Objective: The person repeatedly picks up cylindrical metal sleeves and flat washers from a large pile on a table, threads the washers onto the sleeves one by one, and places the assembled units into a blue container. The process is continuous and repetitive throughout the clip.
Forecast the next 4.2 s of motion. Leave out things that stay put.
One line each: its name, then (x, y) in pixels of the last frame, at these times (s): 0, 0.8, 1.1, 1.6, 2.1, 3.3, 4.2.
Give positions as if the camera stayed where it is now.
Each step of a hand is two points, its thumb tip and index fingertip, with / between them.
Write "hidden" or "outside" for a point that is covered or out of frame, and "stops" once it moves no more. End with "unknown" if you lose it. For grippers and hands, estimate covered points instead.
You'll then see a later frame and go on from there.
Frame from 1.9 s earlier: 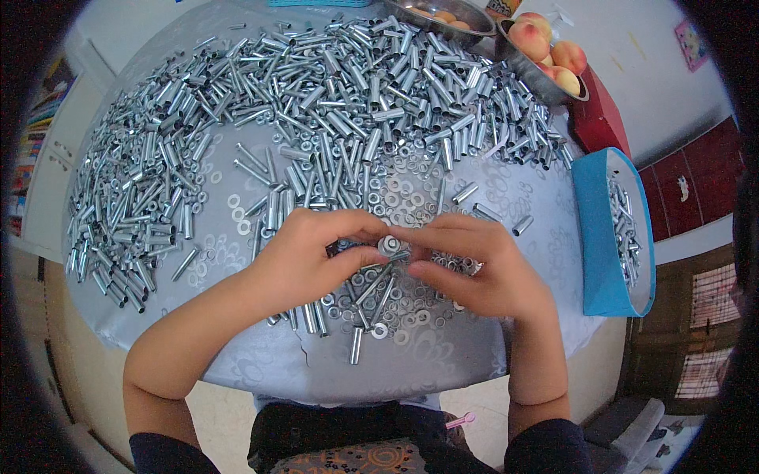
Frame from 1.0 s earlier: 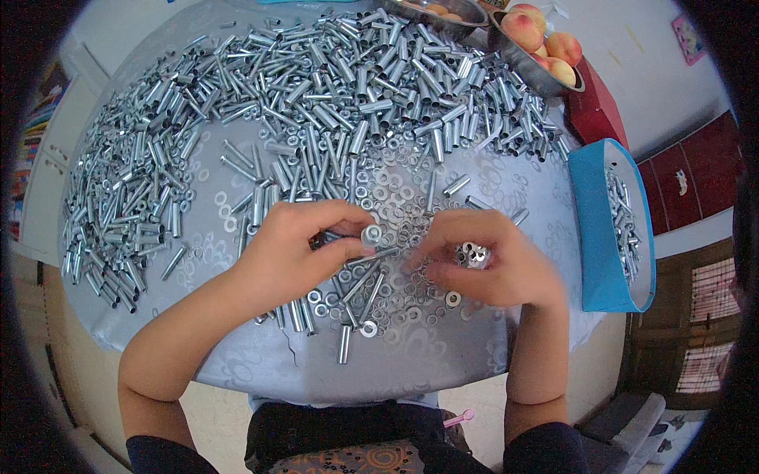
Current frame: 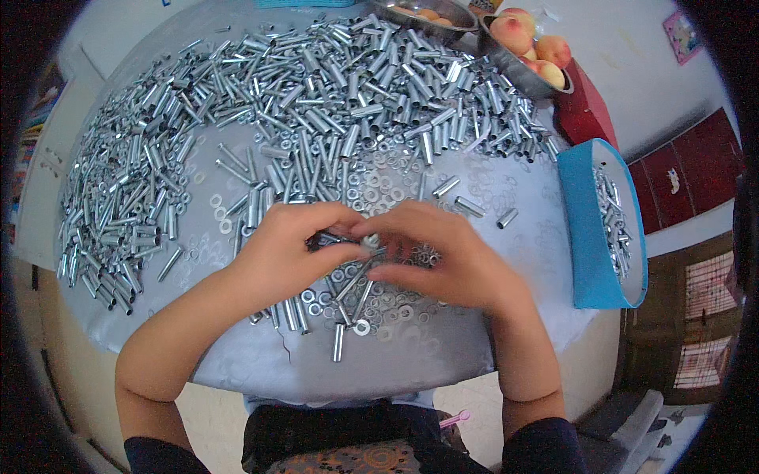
cylindrical metal sleeve: hidden hidden hidden hidden hidden (352, 163) (362, 211)
left hand: (356, 255)/(356, 231) (361, 251)/(362, 227) (362, 250)/(362, 230) (315, 184)/(328, 169) (302, 223)/(330, 191) (347, 186)/(347, 170) (354, 231)/(352, 201)
right hand: (378, 268)/(367, 233) (598, 149)/(573, 127) (521, 138)/(506, 133) (397, 229)/(395, 193) (387, 281)/(368, 252) (412, 210)/(398, 164) (401, 223)/(395, 203)

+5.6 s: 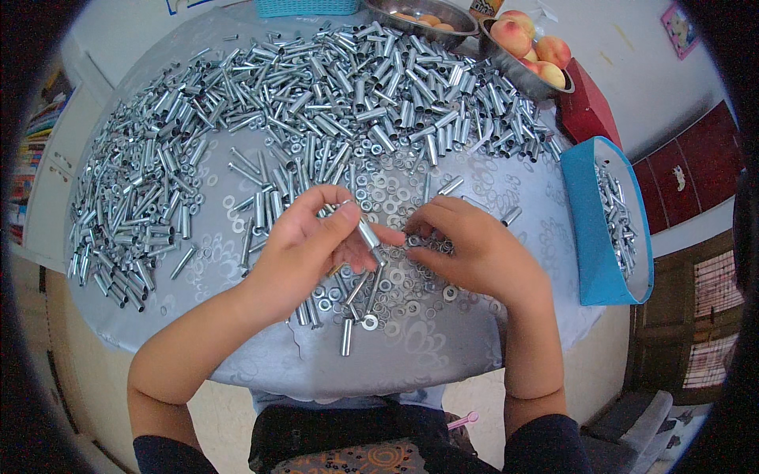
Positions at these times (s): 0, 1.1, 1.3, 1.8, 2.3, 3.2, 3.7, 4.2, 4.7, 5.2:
cylindrical metal sleeve: (368, 233) (360, 208) (361, 208) (360, 206) (360, 207) (361, 205) (360, 204) (372, 221) (370, 217) (371, 231)
long steel bolt: (378, 254) (383, 215) (383, 215) (382, 214) (382, 214) (382, 213) (380, 214) (391, 229) (388, 224) (384, 235)
left hand: (349, 206)/(360, 200) (332, 186)/(347, 193) (333, 187)/(347, 192) (334, 187)/(346, 192) (334, 188)/(348, 192) (335, 186)/(346, 192) (334, 186)/(345, 193) (345, 204)/(355, 206) (342, 201)/(351, 204) (346, 212)/(379, 221)
right hand: (422, 250)/(420, 231) (433, 223)/(425, 206) (424, 234)/(416, 211) (427, 238)/(427, 224) (439, 229)/(431, 210) (421, 213)/(412, 183) (400, 231)/(391, 207) (396, 245)/(387, 213) (398, 235)/(390, 209) (395, 251)/(388, 224)

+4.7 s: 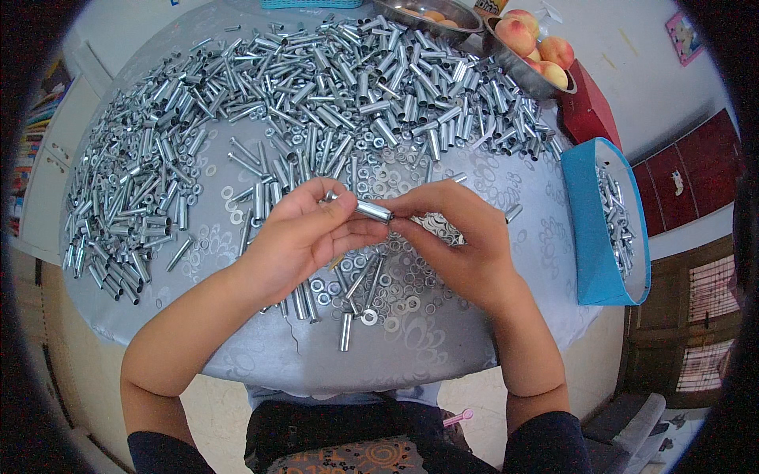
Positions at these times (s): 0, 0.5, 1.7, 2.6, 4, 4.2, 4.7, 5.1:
cylindrical metal sleeve: (372, 211) (372, 224) (377, 229) (377, 223) hidden hidden hidden hidden
long steel bolt: (390, 218) (385, 229) hidden hidden (378, 228) (366, 216) stops
left hand: (344, 193)/(352, 197) (348, 204)/(381, 215) (355, 211)/(394, 220) (368, 223)/(388, 200) (373, 250)/(380, 221) (365, 235)/(374, 213) (360, 236)/(372, 210) (358, 236)/(373, 210)
right hand: (400, 230)/(393, 202) (398, 245)/(392, 218) (396, 245)/(383, 209) (408, 233)/(400, 207) (441, 196)/(437, 180) (430, 207)/(422, 189) (442, 209)/(435, 184) (422, 223)/(417, 201)

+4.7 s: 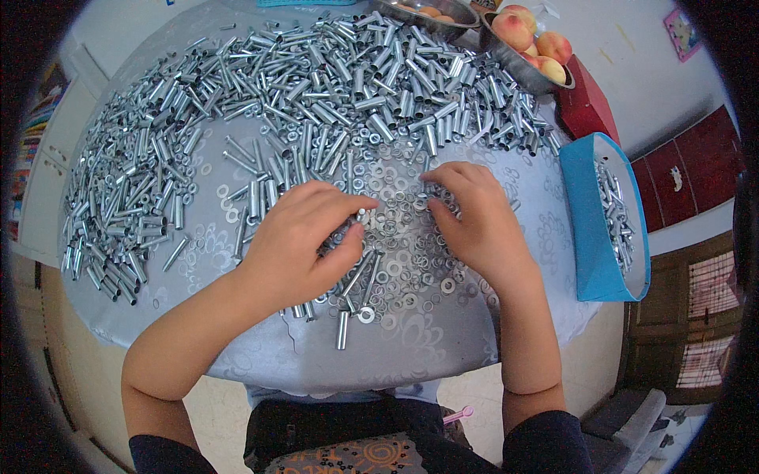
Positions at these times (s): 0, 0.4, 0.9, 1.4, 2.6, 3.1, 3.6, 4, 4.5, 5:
long steel bolt: (362, 212) (364, 211) (364, 211) (365, 211) hidden hidden hidden hidden (370, 246) (361, 243)
right hand: (439, 205)/(432, 180) (419, 220)/(413, 197) (418, 216)/(417, 204) (420, 216)/(414, 204) (396, 246)/(378, 226) (390, 248)/(370, 228) (396, 246)/(373, 222) (382, 254)/(378, 222) (378, 261)/(383, 240) (433, 204)/(441, 190)

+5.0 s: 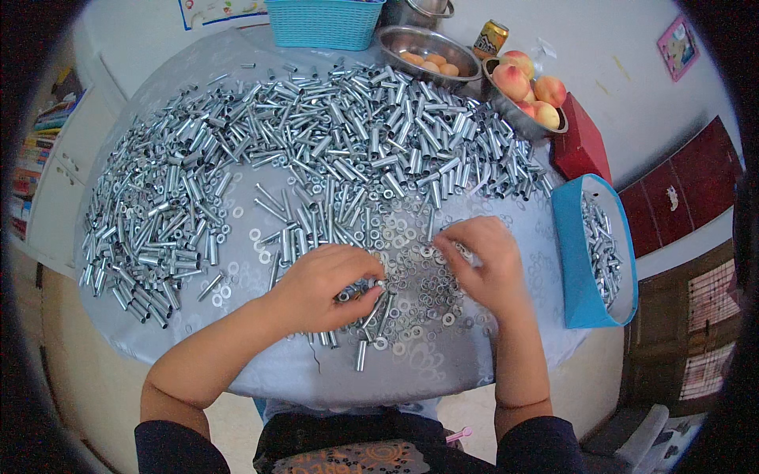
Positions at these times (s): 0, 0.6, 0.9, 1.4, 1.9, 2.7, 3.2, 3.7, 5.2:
handful of metal washers: hidden hidden hidden (455, 255) (431, 241) (432, 248) hidden hidden hidden
right hand: (437, 252)/(445, 241) (483, 250)/(474, 240) (469, 251)/(461, 244) (453, 271)/(456, 245) (437, 238)/(425, 226) (447, 246)/(433, 215) (450, 302)/(437, 275) (454, 294)/(446, 285) (405, 290)/(402, 267)

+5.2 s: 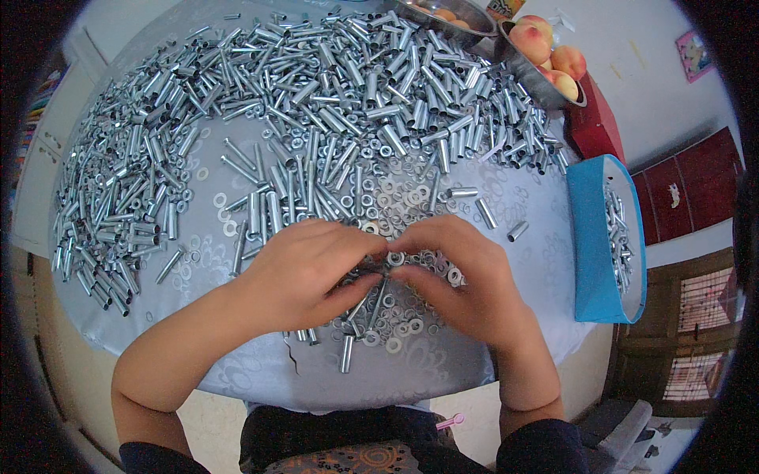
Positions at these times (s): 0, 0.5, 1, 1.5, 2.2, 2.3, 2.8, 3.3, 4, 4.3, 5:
long steel bolt: hidden hidden (380, 263) (377, 258) (374, 252) (377, 254) (374, 249) (373, 241) (372, 239) (373, 244) hidden
flat metal washer: hidden hidden (378, 263) (376, 259) (373, 253) (376, 255) (373, 251) (372, 243) (371, 240) (372, 245) hidden
small steel hex nut: (396, 257) (396, 259) (386, 263) (381, 265) (378, 251) (381, 253) (376, 247) (374, 239) (374, 238) (374, 243) hidden
left hand: (368, 286)/(382, 250) (369, 285)/(376, 247) (364, 278)/(361, 246) (360, 274)/(350, 242) (364, 269)/(347, 241) (367, 267)/(348, 239) (364, 263)/(343, 237) (364, 262)/(341, 236) (364, 261)/(341, 235) (365, 261)/(339, 236) (367, 281)/(359, 216)
right hand: (403, 274)/(400, 245) (398, 277)/(399, 245) (401, 285)/(386, 237) (399, 312)/(383, 248) (418, 293)/(399, 236) (413, 298)/(392, 248) (416, 290)/(392, 247) (428, 284)/(408, 225) (417, 283)/(403, 239) (415, 281)/(402, 238) (399, 245)/(406, 226)

